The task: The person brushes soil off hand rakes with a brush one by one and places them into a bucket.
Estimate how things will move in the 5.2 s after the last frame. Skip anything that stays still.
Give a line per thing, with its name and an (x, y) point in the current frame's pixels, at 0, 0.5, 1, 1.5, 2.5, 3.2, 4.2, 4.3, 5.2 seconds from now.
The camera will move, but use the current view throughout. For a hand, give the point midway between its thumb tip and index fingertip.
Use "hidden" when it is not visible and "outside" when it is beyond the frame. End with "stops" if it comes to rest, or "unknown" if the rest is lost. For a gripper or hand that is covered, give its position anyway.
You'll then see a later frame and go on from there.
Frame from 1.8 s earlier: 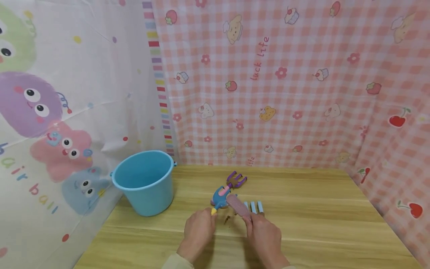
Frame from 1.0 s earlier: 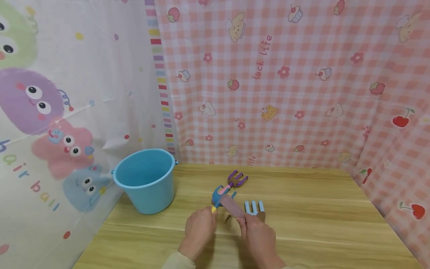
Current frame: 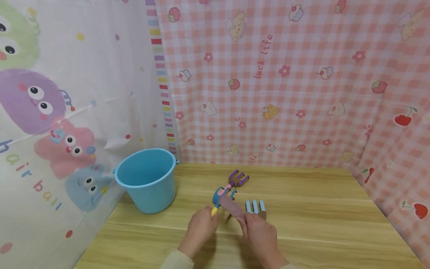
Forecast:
pink brush: (236, 211) (242, 206) (238, 207) (243, 204) (236, 205) (238, 209) (244, 199) (240, 202) (246, 201)
right hand: (241, 215) (246, 211) (243, 213) (246, 211) (240, 213) (242, 216) (246, 207) (243, 209) (249, 210)

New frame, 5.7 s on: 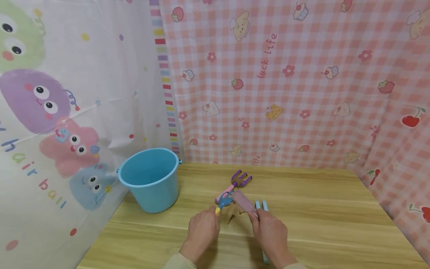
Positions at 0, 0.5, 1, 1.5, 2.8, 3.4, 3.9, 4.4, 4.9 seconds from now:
pink brush: (247, 206) (237, 212) (247, 203) (250, 198) (242, 204) (243, 204) (250, 204) stops
right hand: (250, 214) (241, 216) (249, 211) (253, 206) (244, 208) (246, 209) (252, 212) (247, 212) (248, 211)

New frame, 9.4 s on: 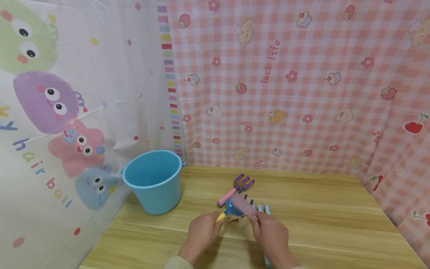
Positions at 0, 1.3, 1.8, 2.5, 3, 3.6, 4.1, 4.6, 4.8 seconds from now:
blue hand rake with yellow handle: (225, 213) (226, 216) (224, 211) (226, 213) (223, 210) (210, 202) (199, 186) (168, 170) (152, 166)
pink brush: (247, 208) (262, 201) (251, 211) (245, 213) (269, 203) (295, 209) (303, 214) (306, 214) (307, 214)
left hand: (222, 215) (222, 219) (220, 214) (221, 217) (218, 214) (205, 206) (193, 190) (164, 172) (149, 169)
right hand: (250, 218) (262, 210) (255, 220) (248, 220) (270, 210) (295, 214) (302, 220) (305, 221) (306, 221)

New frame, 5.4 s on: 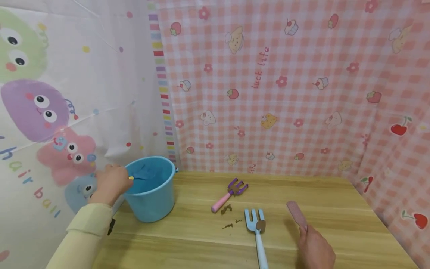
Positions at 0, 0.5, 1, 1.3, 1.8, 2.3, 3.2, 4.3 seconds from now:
blue hand rake with yellow handle: (135, 178) (145, 181) (151, 183) (150, 187) hidden hidden hidden hidden
left hand: (130, 181) (140, 181) (145, 183) (146, 184) (146, 183) (144, 183) (160, 174) (213, 217)

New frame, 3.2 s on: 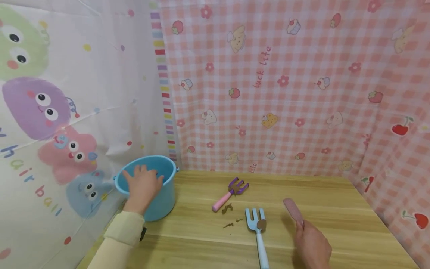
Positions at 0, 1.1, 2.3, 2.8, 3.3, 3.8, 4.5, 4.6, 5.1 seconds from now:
pink brush: (295, 213) (294, 212) (294, 209) (295, 211) (294, 211) (294, 210) (287, 209) (284, 209) (268, 209)
light blue hand rake: (259, 238) (259, 238) (259, 238) (258, 235) (254, 234) (251, 229) (235, 220) (231, 219) (222, 221)
left hand: (161, 173) (214, 216) (255, 236) (257, 242) (249, 237) (243, 229) (229, 222) (227, 220) (219, 222)
right hand: (295, 222) (293, 220) (293, 217) (294, 217) (293, 218) (293, 216) (287, 215) (284, 215) (267, 217)

